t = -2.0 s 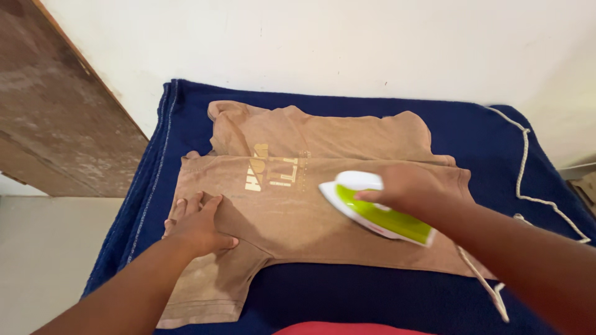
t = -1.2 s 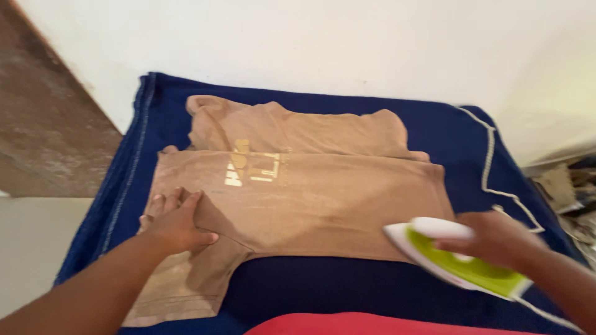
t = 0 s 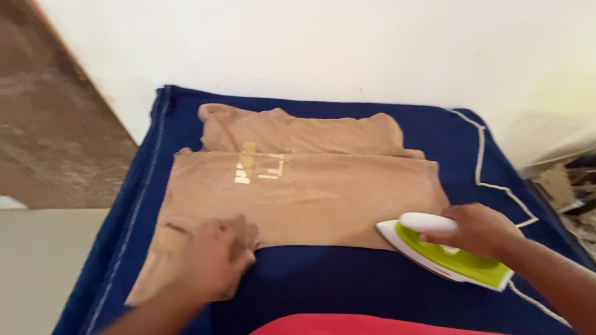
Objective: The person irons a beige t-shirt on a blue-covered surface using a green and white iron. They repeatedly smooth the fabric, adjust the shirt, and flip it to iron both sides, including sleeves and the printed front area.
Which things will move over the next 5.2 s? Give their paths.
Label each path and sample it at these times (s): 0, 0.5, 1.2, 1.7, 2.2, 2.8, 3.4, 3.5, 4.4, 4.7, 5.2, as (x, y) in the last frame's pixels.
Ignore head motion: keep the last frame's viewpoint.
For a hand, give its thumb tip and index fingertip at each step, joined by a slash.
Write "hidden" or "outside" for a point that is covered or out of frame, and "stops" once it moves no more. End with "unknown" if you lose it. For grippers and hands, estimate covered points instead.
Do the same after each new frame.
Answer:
green and white iron: (444, 251) (331, 228) (323, 228) (287, 214) (226, 192) (236, 195) (243, 213) (221, 207) (381, 228) (449, 248) (552, 191)
beige printed t-shirt: (303, 184) (293, 181) (291, 181) (298, 171) (300, 171) (303, 172) (304, 171) (301, 171) (297, 180) stops
left hand: (241, 256)/(233, 233) (214, 271)/(215, 260) (188, 237)/(166, 229) (171, 233)/(165, 239) (173, 223)/(162, 218) (173, 226)/(160, 215) (170, 231)/(158, 220) (170, 231)/(156, 220) (261, 231)/(251, 203) (264, 239)/(253, 208) (253, 240)/(242, 208)
right hand: (419, 238)/(436, 228) (309, 234)/(319, 209) (288, 223)/(312, 206) (249, 209)/(277, 193) (179, 180)/(212, 172) (190, 183)/(223, 177) (199, 207)/(233, 193) (177, 201)/(211, 187) (360, 208)/(391, 211) (431, 219)/(460, 227) (576, 186)/(577, 209)

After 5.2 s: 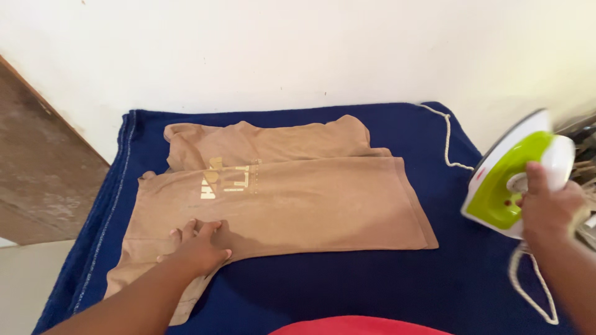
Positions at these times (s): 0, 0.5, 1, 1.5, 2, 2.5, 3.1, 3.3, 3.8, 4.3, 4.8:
green and white iron: (517, 177) (513, 200) (503, 200) (503, 200) (503, 200) (503, 200) (478, 194) (409, 243) (398, 202) (278, 228) (313, 226)
beige printed t-shirt: (270, 192) (270, 192) (272, 187) (277, 205) (288, 223) (285, 226) (285, 228) (280, 224) (283, 225) (286, 226) (287, 220)
left hand: (230, 254)/(217, 223) (218, 249)/(205, 232) (151, 234)/(129, 237) (98, 271)/(78, 274) (133, 270)/(121, 286) (112, 272)/(104, 281) (128, 245)/(119, 262) (138, 246)/(134, 252) (134, 252)/(134, 255) (136, 252)/(140, 254) (141, 248)/(146, 253)
right hand: (528, 170)/(535, 192) (503, 218)/(521, 230) (415, 217)/(436, 218) (459, 236)/(471, 225) (434, 245)/(453, 255) (449, 246)/(473, 266) (462, 180)/(473, 185) (387, 214)/(412, 215) (372, 182)/(399, 183) (255, 224)/(280, 210) (291, 226)/(307, 211)

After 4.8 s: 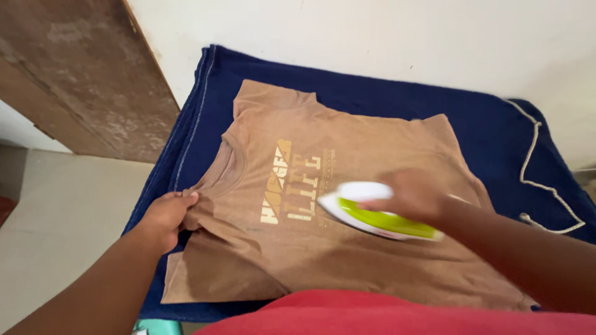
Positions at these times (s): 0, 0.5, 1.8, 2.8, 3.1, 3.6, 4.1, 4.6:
green and white iron: (377, 212) (368, 207) (340, 206) (407, 181) (410, 226) (468, 209) (501, 217) (513, 265)
left hand: (196, 195)/(199, 199) (198, 192)/(202, 197) (219, 136)/(217, 134) (219, 211)/(200, 208) (219, 202)/(206, 181) (319, 244)/(304, 184) (314, 246)/(299, 184) (313, 246)/(300, 183)
right hand: (361, 208)/(376, 195) (350, 200)/(368, 189) (318, 184)/(347, 182) (389, 150)/(417, 150) (391, 190)/(414, 202) (453, 177)/(480, 194) (492, 184)/(517, 203) (507, 222)/(538, 244)

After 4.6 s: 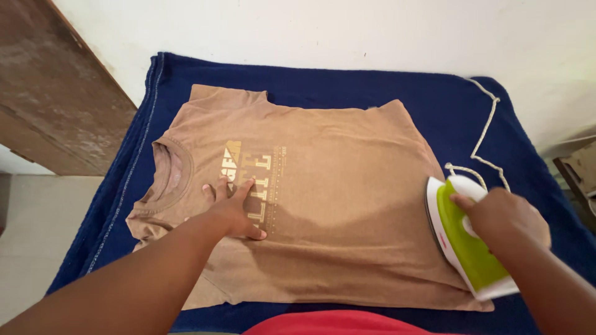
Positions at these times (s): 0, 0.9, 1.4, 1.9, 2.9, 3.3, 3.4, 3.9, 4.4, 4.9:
green and white iron: (468, 237) (331, 243) (435, 234) (302, 229) (263, 219) (305, 225) (289, 225) (374, 233) (410, 218) (447, 205)
left hand: (265, 239)/(252, 179) (266, 238)/(248, 179) (212, 227)/(202, 196) (149, 207)/(136, 229) (141, 220)/(137, 223) (166, 218)/(146, 203) (203, 208)/(191, 181) (257, 209)/(243, 178) unknown
right hand: (452, 195)/(485, 214) (324, 251)/(347, 228) (419, 216)/(447, 210) (291, 222)/(312, 204) (268, 219)/(298, 201) (308, 219)/(341, 203) (290, 220)/(323, 206) (368, 197)/(401, 200) (399, 181)/(431, 188) (434, 169)/(468, 187)

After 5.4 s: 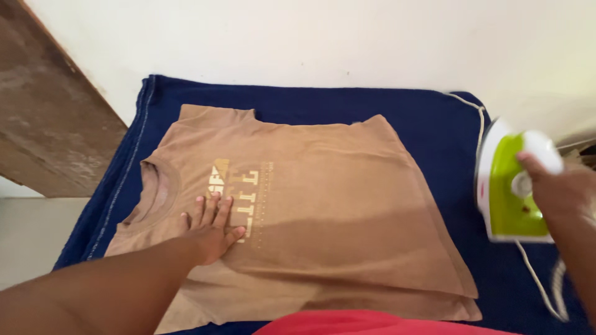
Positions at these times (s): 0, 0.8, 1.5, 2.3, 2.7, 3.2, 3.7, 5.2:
green and white iron: (517, 184) (565, 214) (519, 229) (519, 229) (519, 229) (519, 229) hidden (425, 233)
beige printed t-shirt: (287, 209) (287, 209) (289, 209) (293, 243) (293, 250) (285, 255) (281, 250) (285, 255)
left hand: (243, 228)/(228, 196) (245, 228)/(229, 197) (151, 231)/(130, 240) (116, 280)/(100, 281) (157, 197)/(136, 205) (147, 211)/(122, 192) (173, 151)/(160, 151) (249, 245)/(224, 198)
right hand: (519, 161)/(545, 183) (537, 224)/(554, 232) (419, 209)/(448, 210) (448, 273)/(465, 273) (423, 227)/(434, 236) (428, 222)/(448, 213) (412, 161)/(419, 170) (411, 213)/(438, 214)

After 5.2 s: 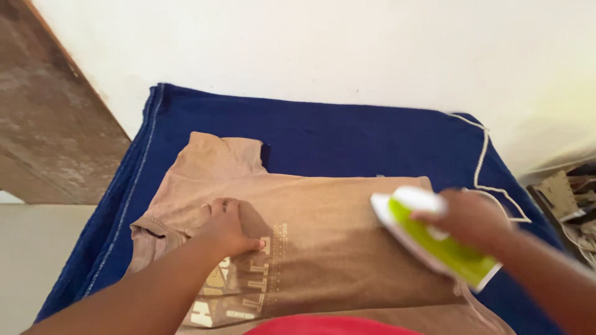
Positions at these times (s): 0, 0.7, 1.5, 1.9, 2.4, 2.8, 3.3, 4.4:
green and white iron: (434, 236) (435, 207) (364, 187) (408, 201) (318, 204) (430, 234) (269, 196) (198, 214)
left hand: (262, 248)/(235, 202) (247, 185)/(247, 175) (249, 166)/(248, 174) (251, 168)/(250, 174) (247, 171)/(247, 176) (169, 195)/(154, 181) (149, 211)/(150, 212) (154, 217)/(148, 216)
right hand: (420, 217)/(444, 219) (416, 193)/(442, 191) (348, 182)/(373, 180) (395, 202)/(411, 188) (310, 212)/(330, 198) (408, 218)/(437, 220) (257, 182)/(286, 179) (203, 207)/(221, 194)

